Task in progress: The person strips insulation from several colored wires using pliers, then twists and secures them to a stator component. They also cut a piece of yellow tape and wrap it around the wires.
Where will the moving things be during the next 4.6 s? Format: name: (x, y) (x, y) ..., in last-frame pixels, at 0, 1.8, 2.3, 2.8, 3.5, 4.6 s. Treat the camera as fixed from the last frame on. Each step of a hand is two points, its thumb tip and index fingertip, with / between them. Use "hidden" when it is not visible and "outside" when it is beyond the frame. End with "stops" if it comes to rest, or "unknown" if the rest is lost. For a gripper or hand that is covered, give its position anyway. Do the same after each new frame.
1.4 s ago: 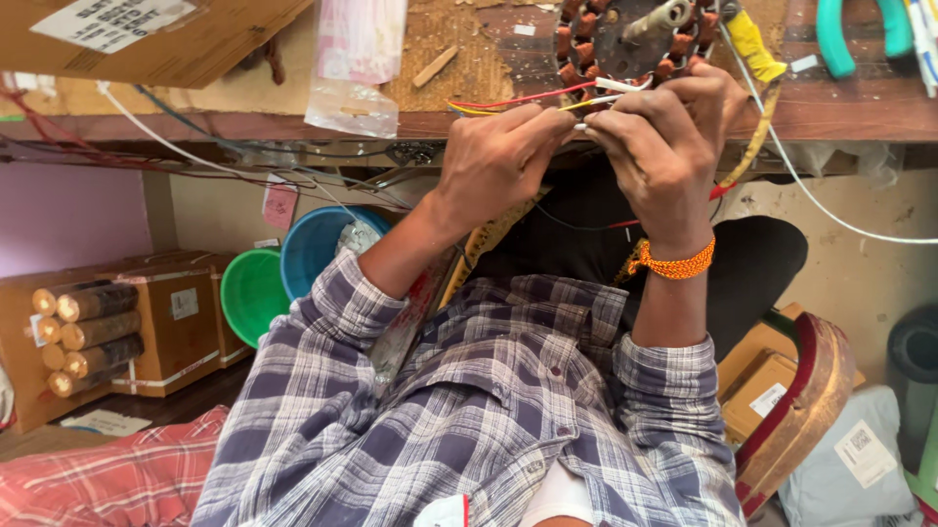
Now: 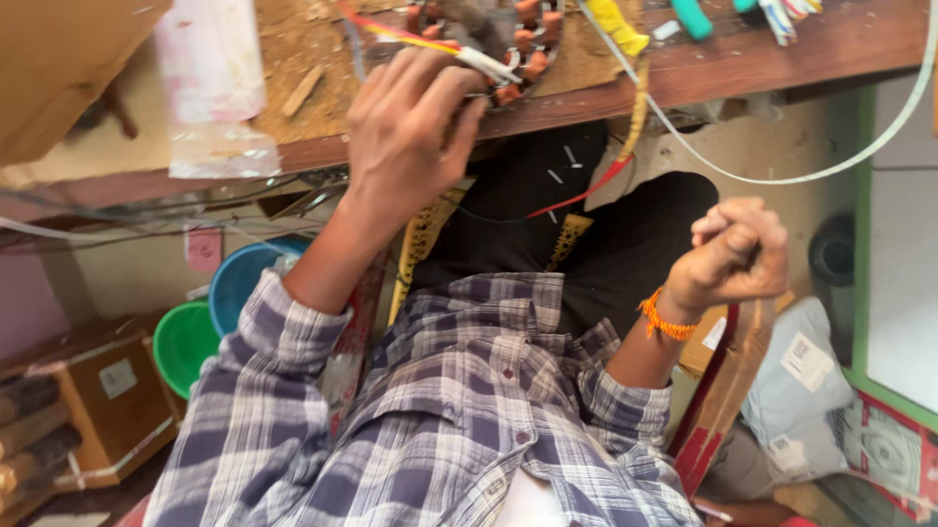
left hand: (479, 101)/(472, 85) (521, 255)/(525, 247) (495, 252)/(496, 249) (533, 255)/(526, 253) (507, 205)/(505, 207) (553, 252)/(562, 237)

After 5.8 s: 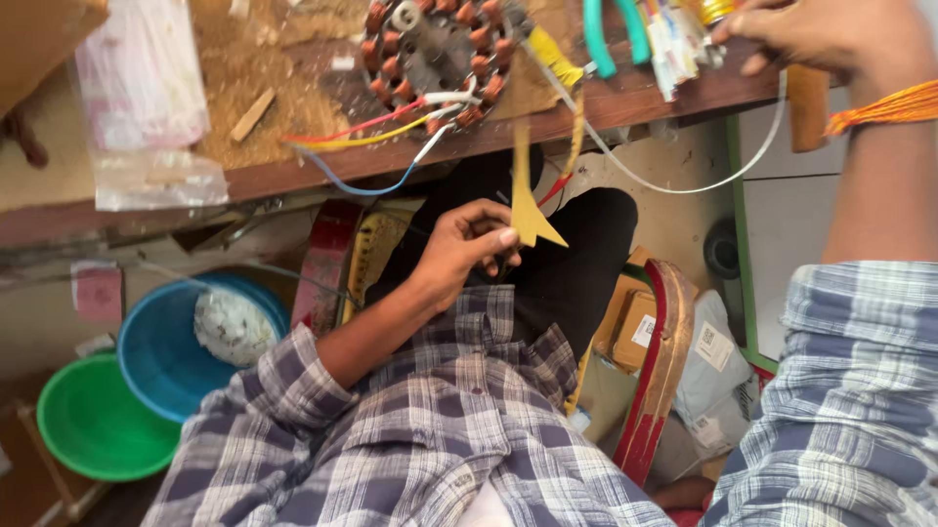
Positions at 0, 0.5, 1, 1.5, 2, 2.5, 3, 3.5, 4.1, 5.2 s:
pointed yellow tape sheet: (526, 208) (537, 228) (616, 162) (570, 202) (577, 208) (566, 211) (559, 206) (553, 205) (555, 209) (507, 200)
metal scissors: hidden (690, 17) (681, 76) (659, 274) (544, 312) (541, 301) (540, 298) (537, 296) (540, 304) (481, 288)
left hand: (516, 227)/(520, 218) (522, 249)/(522, 252) (593, 192)/(605, 176) (561, 225)/(561, 222) (561, 229)/(559, 231) (552, 234)/(550, 240) (545, 228)/(543, 234) (539, 227)/(538, 231) (540, 229)/(539, 235) (505, 210)/(487, 214)
right hand: (705, 20)/(693, 32) (687, 54)/outside (685, 143)/(741, 43) (603, 319)/(604, 294) (519, 389)/(503, 319) (517, 368)/(507, 320) (517, 369)/(508, 322) (516, 364)/(508, 318) (524, 368)/(513, 323) (472, 374)/(476, 324)

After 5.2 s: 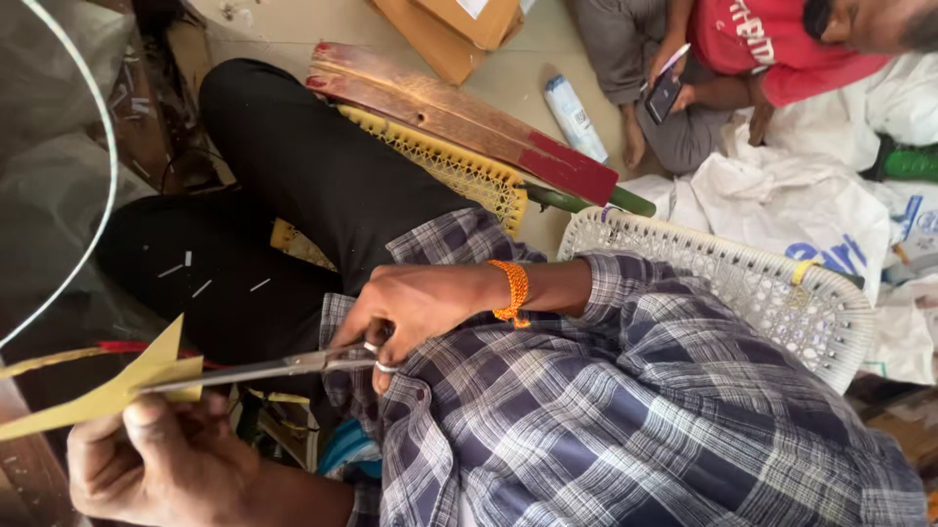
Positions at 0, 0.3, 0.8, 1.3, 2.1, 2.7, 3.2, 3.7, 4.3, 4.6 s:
pointed yellow tape sheet: (132, 384) (98, 418) (194, 305) (187, 239) (161, 263) (169, 264) (211, 257) outside outside outside
metal scissors: (286, 366) (267, 394) (355, 316) (340, 240) (344, 274) (337, 252) (339, 242) (8, 330) outside outside
left hand: (143, 397)/(159, 402) (109, 429)/(136, 435) (207, 330)/(218, 331) (192, 293)/(211, 292) (128, 371)/(147, 354) (142, 366)/(164, 353) (173, 354)/(191, 337) outside outside outside
right hand: (385, 390)/(338, 360) (366, 418)/(316, 386) (411, 354)/(361, 316) (399, 279)/(389, 265) (435, 328)/(388, 297) (433, 299)/(383, 279) (432, 293)/(394, 268) (238, 368)/(200, 327) (88, 434)/(85, 378) (106, 389)/(133, 347)

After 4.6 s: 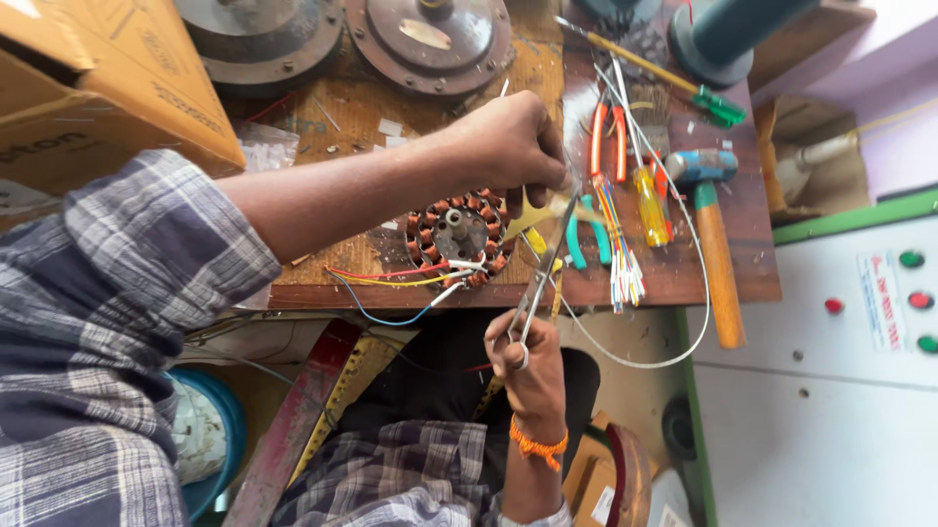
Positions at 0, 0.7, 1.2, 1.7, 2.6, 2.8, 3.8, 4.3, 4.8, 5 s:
pointed yellow tape sheet: (550, 211) (524, 307) (522, 299) (553, 266) (608, 206) stops
small yellow tape piece: hidden (429, 362) (491, 432) (494, 423) (427, 425) (434, 438) (469, 401) (449, 395) (466, 380) (469, 381)
metal scissors: (545, 274) (638, 235) stops
clear plastic bag of cable ties: (267, 151) (267, 151) (267, 151) (267, 151) (267, 151) (267, 151) (261, 213) (273, 234) (285, 223) (305, 224)
left hand: (561, 174)/(552, 180) (422, 370)/(422, 362) (485, 434)/(482, 430) (483, 434)/(487, 421) (416, 430)/(428, 409) (433, 451)/(443, 432) (258, 228)/(226, 211) (256, 245)/(223, 218) (277, 246)/(265, 222) (287, 232)/(281, 222)
right hand: (517, 353)/(487, 334) (628, 261)/(654, 243) (515, 306)/(538, 255) (603, 245)/(601, 216) (452, 436)/(444, 419) (450, 450)/(445, 436) (475, 398)/(470, 401) (453, 394)/(449, 396) (470, 387)/(466, 386) (472, 389)/(469, 387)

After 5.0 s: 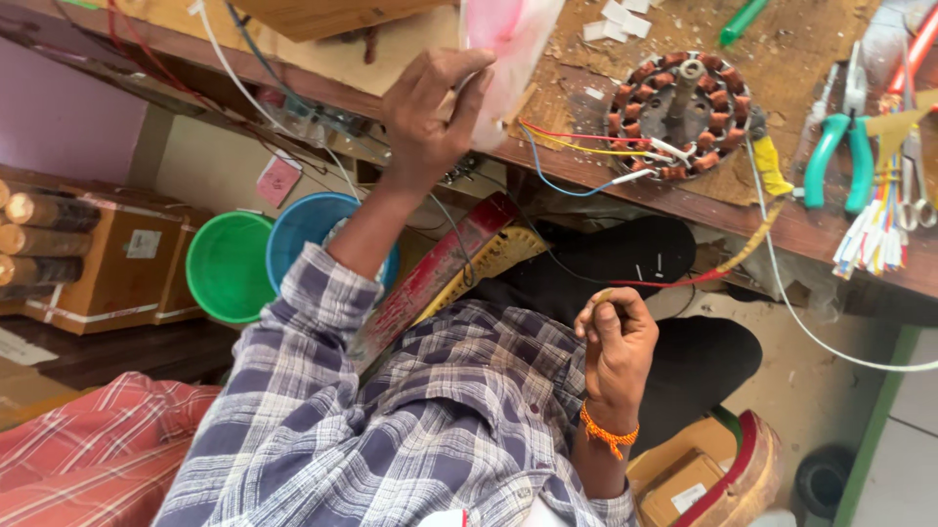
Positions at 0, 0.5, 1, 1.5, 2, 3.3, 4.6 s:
small yellow tape piece: (602, 296) (611, 290) (627, 294) (639, 304) (645, 301) (630, 319) hidden
clear plastic bag of cable ties: (506, 51) (561, 39) (541, 52) (532, 61) (533, 60) (495, 66) (495, 66)
left hand: (484, 68)/(483, 51) (509, 35)/(514, 5) (496, 113)/(495, 94) (490, 121)/(500, 98) (500, 122)/(500, 105) (506, 372)/(524, 410) (640, 151)/(670, 119)
right hand: (603, 304)/(600, 302) (613, 297)/(607, 295) (626, 300)/(622, 300) (654, 307)/(649, 308) (644, 307)/(639, 308) (646, 326)/(646, 324) (688, 146)/(723, 88)

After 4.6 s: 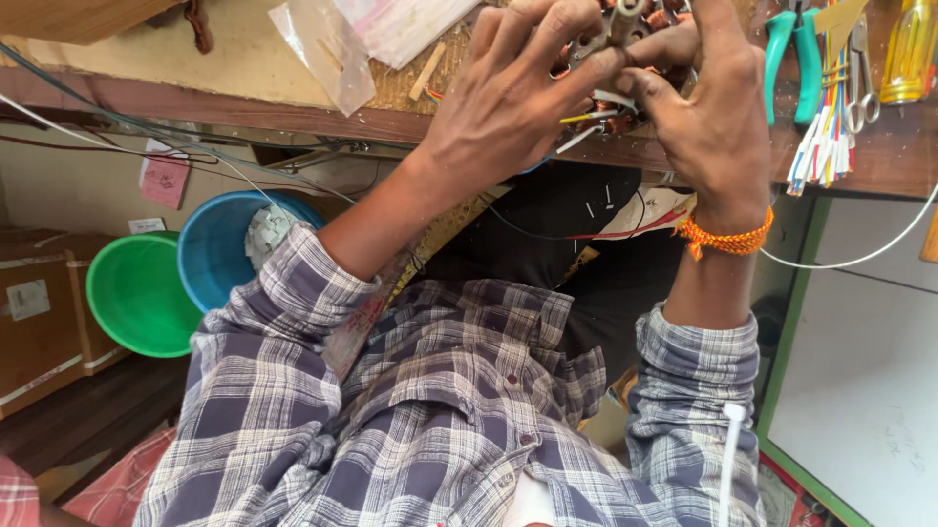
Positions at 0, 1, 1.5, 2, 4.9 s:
copper-coil stator with colored wires: (623, 59) (632, 57) (634, 62) (633, 63) outside
left hand: (576, 89)/(607, 49) (587, 122)/(592, 91) (586, 126)/(602, 101) (585, 131)/(606, 113) (628, 15)/outside
right hand: (628, 72)/outside (612, 115)/(628, 100) (613, 116)/(627, 96) (620, 118)/(632, 101) outside

